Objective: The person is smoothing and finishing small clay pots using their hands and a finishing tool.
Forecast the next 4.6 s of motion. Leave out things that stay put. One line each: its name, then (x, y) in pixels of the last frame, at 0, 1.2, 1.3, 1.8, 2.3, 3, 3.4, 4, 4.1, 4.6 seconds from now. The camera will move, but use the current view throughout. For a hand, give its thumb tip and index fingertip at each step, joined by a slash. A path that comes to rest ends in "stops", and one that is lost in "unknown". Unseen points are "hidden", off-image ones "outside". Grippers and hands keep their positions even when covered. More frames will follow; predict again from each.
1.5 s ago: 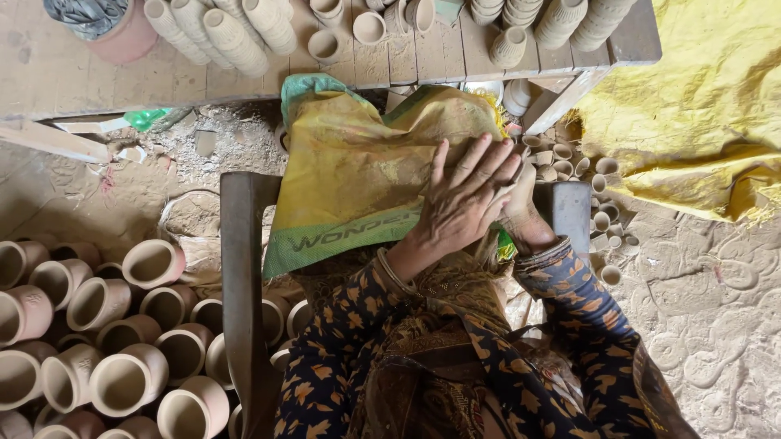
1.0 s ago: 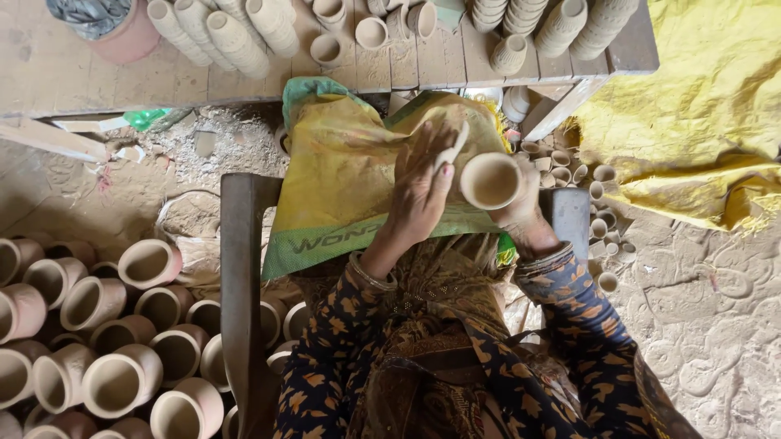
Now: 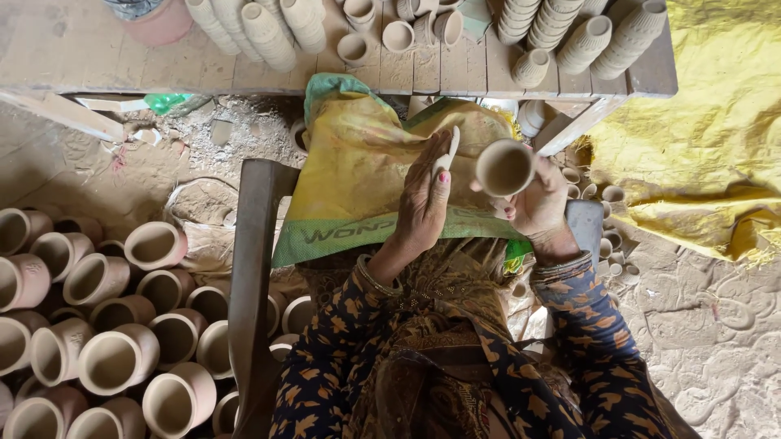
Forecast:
small patterned clay cup: (504, 168) (520, 175) (518, 174) (518, 174) (522, 168) (525, 170) (528, 167) (520, 171) (516, 178) (543, 177)
flat beige sanding piece: (447, 152) (476, 182) (480, 203) (504, 189) (513, 184) (519, 194) (513, 179) (492, 189) (462, 163) (463, 170)
left hand: (444, 173)/(447, 137) (473, 198)/(474, 158) (483, 205)/(483, 164) (503, 200)/(504, 175) (496, 193)/(507, 174) (507, 199)/(515, 179) (506, 198)/(515, 173) (494, 191)/(503, 170) (468, 175)/(475, 149) (462, 189)/(464, 149)
right hand: (543, 151)/(493, 153) (549, 135)/(515, 153) (549, 135)/(517, 146) (543, 152)/(516, 155) (555, 151)/(524, 144) (562, 154)/(529, 145) (557, 156)/(531, 145) (555, 157)/(511, 154) (553, 151)/(505, 153) (572, 155)/(518, 162)

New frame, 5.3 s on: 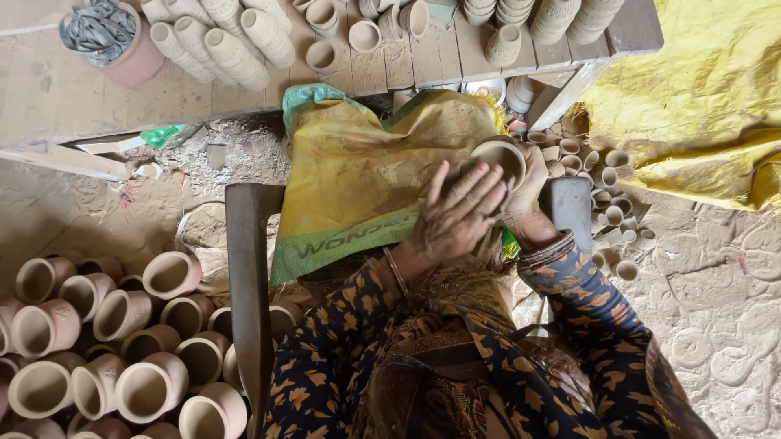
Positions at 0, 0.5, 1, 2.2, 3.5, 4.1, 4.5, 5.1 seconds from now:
small patterned clay cup: (499, 165) (506, 168) (495, 180) (451, 145) (440, 158) (470, 146) (475, 144) (505, 119)
flat beige sanding piece: (504, 195) (453, 159) (461, 161) (427, 173) (434, 199) (404, 170) (403, 169) (358, 141)
left hand: (500, 217)/(503, 183) (456, 177)/(457, 151) (454, 188)/(444, 149) (404, 155)/(421, 134) (397, 156)/(429, 148) (371, 154)/(387, 132) (370, 153)/(387, 130) (321, 127)/(343, 104)
right hand: (505, 148)/(502, 143) (540, 139)/(495, 146) (519, 148)/(489, 159) (450, 167)/(463, 123) (421, 191)/(436, 146) (500, 129)/(452, 140) (498, 127)/(447, 139) (501, 111)/(509, 100)

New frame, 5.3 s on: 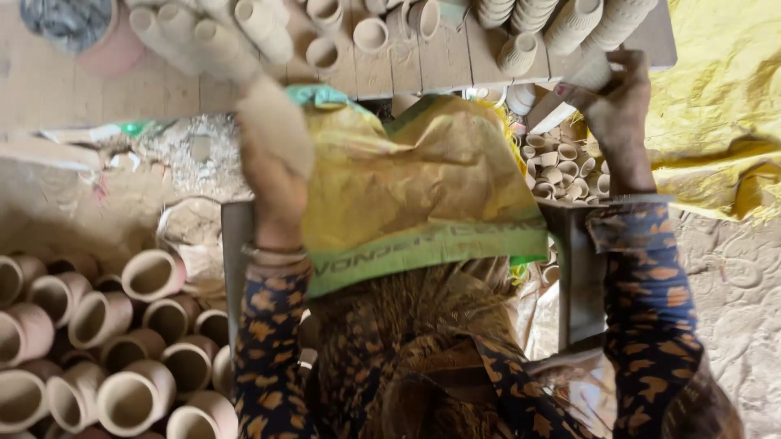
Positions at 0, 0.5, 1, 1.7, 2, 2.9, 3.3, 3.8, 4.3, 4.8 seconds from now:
small patterned clay cup: (587, 71) (517, 50) (511, 46) (528, 30) stops
flat beige sanding piece: (278, 124) (328, 101) (376, 53) stops
left hand: (244, 125)/(263, 93) (327, 104)/(333, 92) (384, 60)/(374, 32) outside (342, 1)/outside (519, 65)/(515, 8) (587, 187)/(575, 106) (532, 192)/(562, 133) (465, 135)/(527, 117) (423, 132)/(491, 105)
right hand: (567, 78)/(599, 54) (500, 72)/(515, 39) (494, 80)/(528, 29) (565, 34)/(565, 19) (509, 146)/(510, 126) (560, 49)/(528, 2) (670, 57)/(550, 28) (645, 110)/(545, 77) (652, 108)/(542, 84) (637, 105)/(543, 98)

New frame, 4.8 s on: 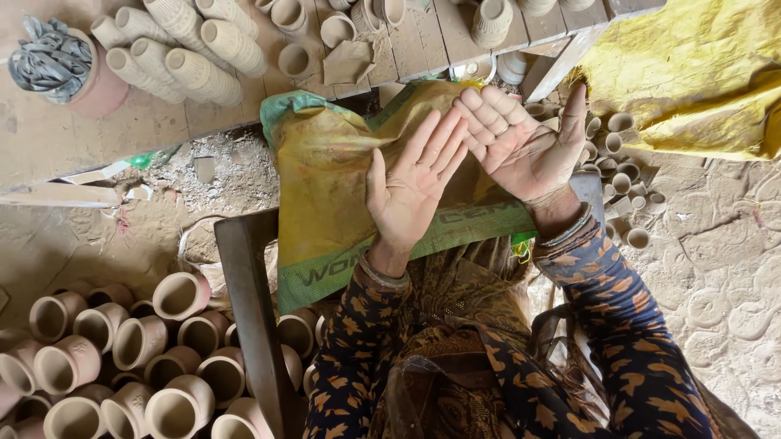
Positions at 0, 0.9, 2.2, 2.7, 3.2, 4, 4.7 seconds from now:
flat beige sanding piece: (348, 62) (348, 62) (348, 62) (373, 66) (370, 65) (424, 111) (366, 125)
left hand: (373, 147)/(438, 110) (321, 147)/(360, 131) (391, 102)/(385, 87) (384, 89)/(368, 62) (384, 92)/(377, 74) (424, 115)/(432, 89) (351, 106)/(378, 82)
right hand: (586, 89)/(490, 95) (586, 85)/(529, 72) (554, 98)/(522, 98) (521, 140)/(503, 137) (510, 138)/(502, 134) (455, 116)/(452, 99) (409, 145)/(401, 133)

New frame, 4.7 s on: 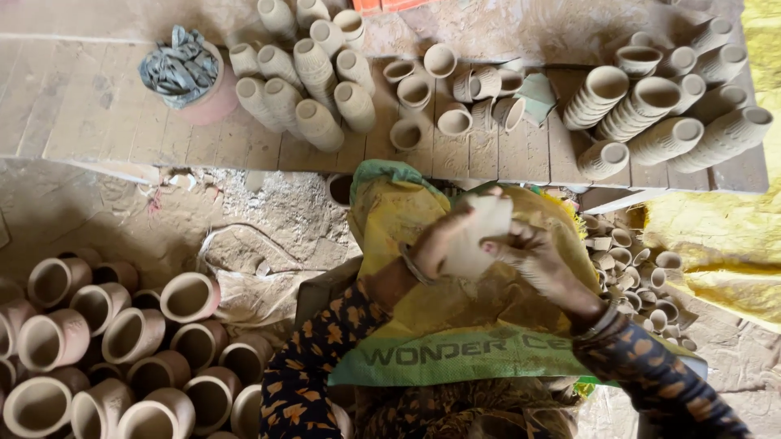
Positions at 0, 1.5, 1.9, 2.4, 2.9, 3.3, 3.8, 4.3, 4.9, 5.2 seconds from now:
flat beige sanding piece: (476, 235) (350, 158) (353, 158) (354, 161) (364, 167) (370, 165) (368, 164) (358, 157) (375, 165) (378, 167)
small patterned clay cup: (405, 135) (447, 132) (444, 139) (453, 139) (552, 183) hidden hidden hidden hidden hidden
small patterned clay cup: (454, 119) (454, 119) (454, 119) (454, 119) (454, 119) (454, 119) (440, 113) (447, 134) (484, 185) hidden
left hand: (467, 213)/(496, 192) (339, 152)/(340, 134) (346, 153)/(357, 133) (343, 156)/(358, 135) (343, 162)/(360, 142) (354, 162)/(369, 144) (363, 166)/(375, 146) (349, 156)/(366, 138) (360, 159)/(375, 141) (363, 161)/(379, 145)
right hand: (494, 247)/(489, 233) (479, 139)/(443, 148) (476, 149)/(441, 156) (478, 159)/(457, 158) (564, 195)/(551, 188) (574, 184)/(563, 181) (429, 116)/(435, 104) (486, 139)/(473, 142) (517, 165)/(516, 181) (589, 200)/(599, 212)

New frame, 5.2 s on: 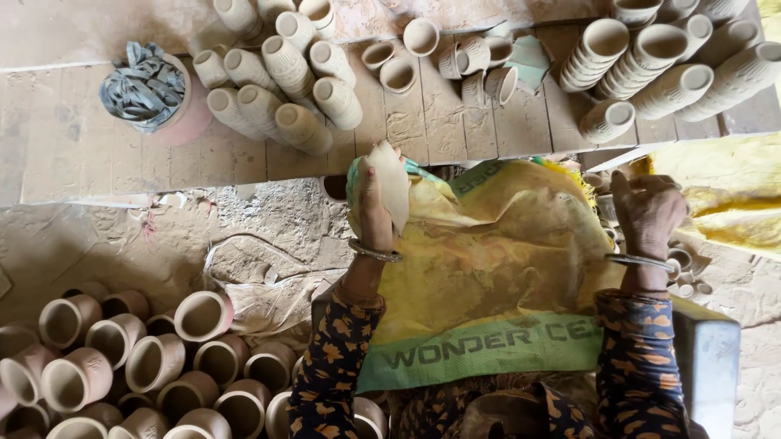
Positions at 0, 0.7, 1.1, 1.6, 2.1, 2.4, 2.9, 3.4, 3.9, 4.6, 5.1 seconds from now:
flat beige sanding piece: (389, 185) (403, 191) (395, 187) (394, 188) (396, 189) (397, 189) (405, 188) (405, 186) (412, 178) hidden hidden
small patterned clay cup: (502, 84) (502, 87) (510, 109) (534, 119) (501, 129) (506, 132) (520, 178) (527, 185) (507, 188) hidden hidden
left hand: (367, 171)/(380, 148) (384, 177)/(397, 153) (376, 173)/(389, 149) (373, 174)/(384, 149) (377, 172)/(389, 151) (377, 174)/(388, 149) (388, 174)/(397, 147) (390, 173)/(397, 146) (420, 184)/(401, 145) (538, 279)/(565, 247) (585, 311)/(603, 262)
right hand: (616, 174)/(627, 184) (485, 97)/(491, 91) (550, 110)/(543, 126) (557, 127)/(545, 137) (535, 145)/(524, 150) (536, 154)/(520, 153) (555, 158)/(506, 162) (525, 157)/(492, 172) (517, 142)/(474, 175) (459, 208)/(438, 191) (537, 247)/(511, 234)

